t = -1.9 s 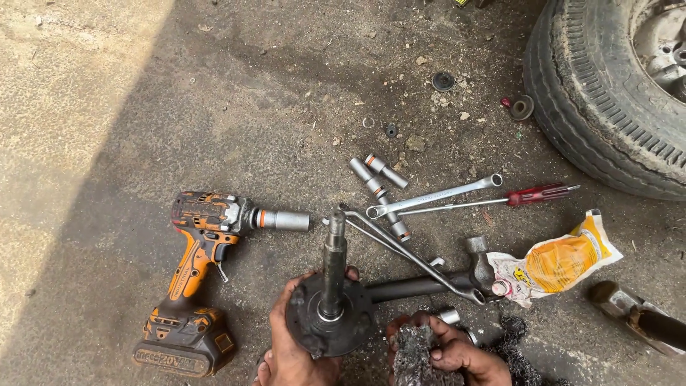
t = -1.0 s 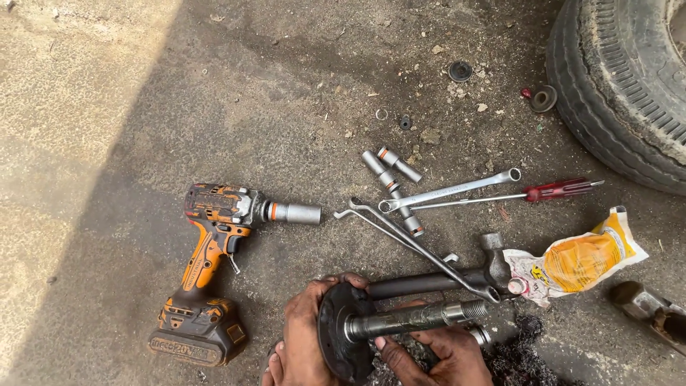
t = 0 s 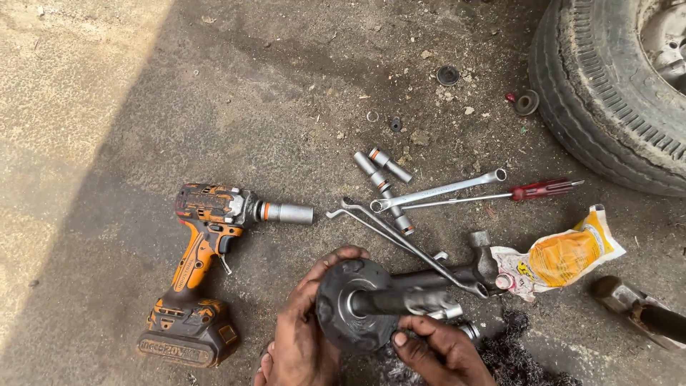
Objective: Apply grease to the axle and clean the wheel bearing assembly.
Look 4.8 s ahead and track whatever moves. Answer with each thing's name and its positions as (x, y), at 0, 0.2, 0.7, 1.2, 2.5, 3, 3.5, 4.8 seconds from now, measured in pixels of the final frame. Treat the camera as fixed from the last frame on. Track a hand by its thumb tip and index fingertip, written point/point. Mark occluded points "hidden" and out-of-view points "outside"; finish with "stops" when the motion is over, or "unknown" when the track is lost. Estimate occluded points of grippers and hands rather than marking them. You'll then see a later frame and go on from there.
steel stub axle with round flange: (373, 303) (374, 315) (314, 300) (351, 307) (358, 306) (364, 311) (370, 301) (362, 299)
grey cotton waste wad: (399, 368) (396, 367) (418, 348) (402, 343) (401, 354) (358, 363) (375, 360) (396, 357)
left hand: (316, 277)/(347, 256) (326, 276)/(365, 259) (268, 259)/(311, 250) (301, 265)/(344, 257) (275, 254)/(325, 257) (293, 262)/(330, 267) (312, 258)/(338, 250) (327, 258)/(367, 257)
right hand: (399, 345)/(391, 336) (400, 343)/(400, 324) (427, 371)/(426, 321) (412, 353)/(429, 305) (411, 326)/(408, 310) (368, 352)/(361, 324) (399, 334)/(388, 323) (427, 345)/(421, 315)

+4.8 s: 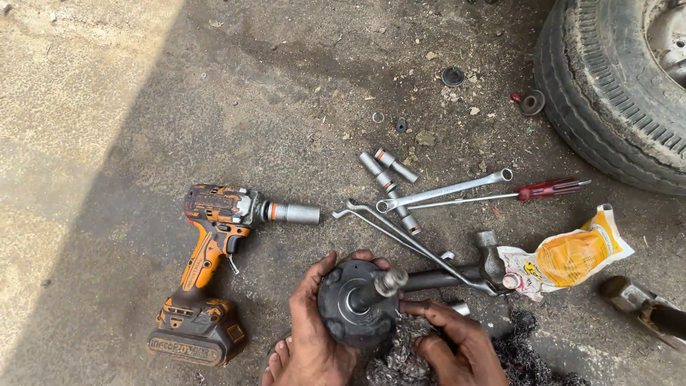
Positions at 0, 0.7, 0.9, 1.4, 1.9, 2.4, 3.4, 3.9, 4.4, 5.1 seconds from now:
steel stub axle with round flange: (364, 298) (361, 288) (365, 289) (353, 288) (381, 299) (381, 294) (393, 297) (381, 294) (338, 291) (346, 314)
grey cotton waste wad: (399, 356) (353, 361) (358, 364) (412, 363) (378, 333) (378, 361) (379, 351) (394, 352) (383, 346) (392, 343)
left hand: (328, 258)/(368, 256) (312, 271)/(329, 258) (319, 267)/(331, 254) (308, 261)/(335, 252) (330, 269)/(350, 254) (330, 263)/(344, 244) (347, 278)/(354, 259) (330, 270)/(343, 255) (282, 272)/(301, 261) (299, 278)/(329, 267)
right hand: (428, 343)/(422, 313) (358, 332)/(348, 310) (361, 343)/(344, 329) (422, 327)/(410, 321) (374, 319)/(370, 298) (392, 346)/(382, 327) (379, 331)/(378, 314) (408, 335)/(397, 318) (431, 334)/(431, 318) (394, 323)/(396, 299)

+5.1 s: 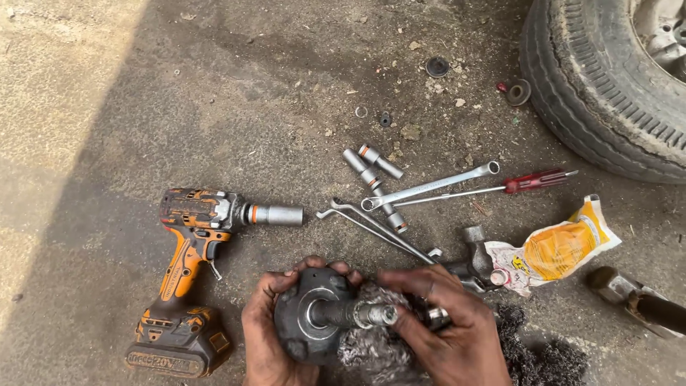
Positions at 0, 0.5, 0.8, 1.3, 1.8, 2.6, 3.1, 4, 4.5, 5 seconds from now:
steel stub axle with round flange: (330, 314) (339, 307) (340, 298) (322, 292) (348, 295) (368, 314) (360, 324) (340, 327) (328, 334) (355, 346)
grey cotton waste wad: (377, 343) (342, 351) (336, 353) (330, 336) (338, 368) (380, 338) (472, 358) (460, 358) (410, 354) (410, 181)
dark cotton waste wad: (531, 356) (531, 356) (531, 356) (531, 356) (531, 356) (531, 356) (531, 356) (531, 356) (531, 356) (551, 364)
left hand: (283, 278)/(313, 266) (294, 276)/(321, 266) (284, 275)/(306, 263) (298, 271)/(311, 260) (290, 260)/(308, 258) (357, 271)/(367, 268) (321, 262)/(334, 265) (304, 257)/(318, 260) (275, 261)/(291, 264) (240, 240)/(256, 242)
right hand: (380, 323)/(382, 299) (358, 328)/(338, 311) (348, 334)/(337, 330) (347, 339)/(336, 311) (354, 361)/(339, 338) (384, 360)/(395, 301) (474, 370)/(479, 343) outside/(448, 342) (405, 354)/(407, 331) unknown

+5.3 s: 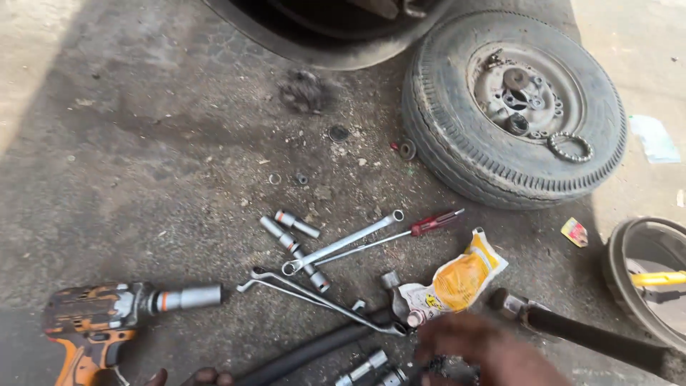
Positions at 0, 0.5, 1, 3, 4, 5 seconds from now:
steel stub axle with round flange: outside outside outside outside (307, 364) (286, 373)
dark cotton waste wad: (450, 372) outside outside outside outside (311, 348)
left hand: (212, 350)/(241, 354) (272, 371)/(288, 377) (279, 372)/(278, 373) outside (240, 356)/(290, 342) (247, 359)/(274, 381)
right hand: (422, 358)/(420, 333) outside/(429, 371) outside outside outside outside/(318, 355)

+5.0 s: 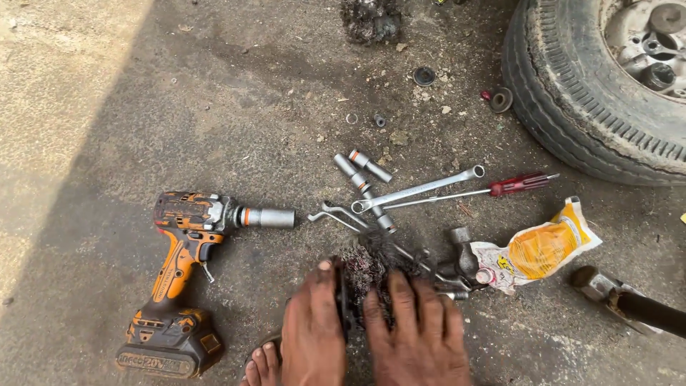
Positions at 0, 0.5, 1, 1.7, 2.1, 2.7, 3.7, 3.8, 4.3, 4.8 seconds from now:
steel stub axle with round flange: (345, 295) (383, 331) (332, 303) (365, 346) (315, 321) (339, 330) (331, 339) (344, 354) (300, 305) (333, 328)
dark cotton waste wad: (375, 273) (412, 336) (564, 323) (429, 339) (543, 303) (441, 344) (438, 352) (444, 353) (522, 336) (439, 340)
left hand: (311, 271)/(332, 302) (371, 316)/(376, 287) (293, 299)/(294, 260) (330, 319)/(338, 285) (263, 288)/(293, 275) (288, 295)/(311, 266) (280, 320)/(305, 269) (274, 301)/(314, 278) (239, 283)/(289, 262) (277, 304)/(298, 264)
right hand: (381, 334)/(379, 283) (394, 372)/(374, 352) (551, 357)/(572, 293) (460, 327)/(442, 308) (605, 338)/(558, 290) (442, 351)/(428, 326) (437, 345)/(425, 327) (446, 369)/(443, 340) (511, 336)/(521, 309) (450, 329)/(451, 302)

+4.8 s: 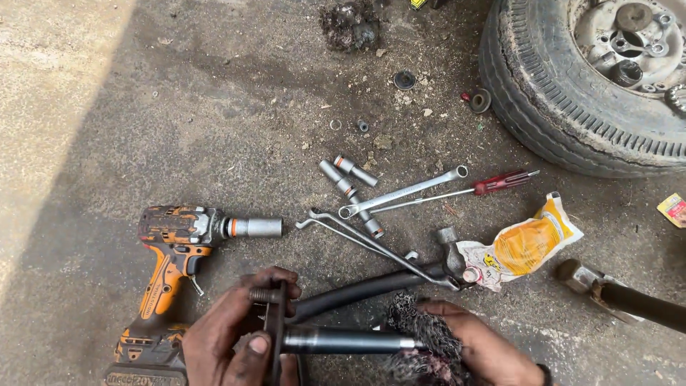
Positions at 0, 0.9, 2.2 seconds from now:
steel stub axle with round flange: (313, 340) (251, 312) (350, 356)
dark cotton waste wad: (426, 341) (548, 341) (390, 364)
left hand: (253, 321)/(276, 279) (200, 291)/(261, 277) (334, 368)/(358, 329)
right hand: (435, 329)/(435, 302) (496, 353)/(492, 315) (399, 378)/(385, 353)

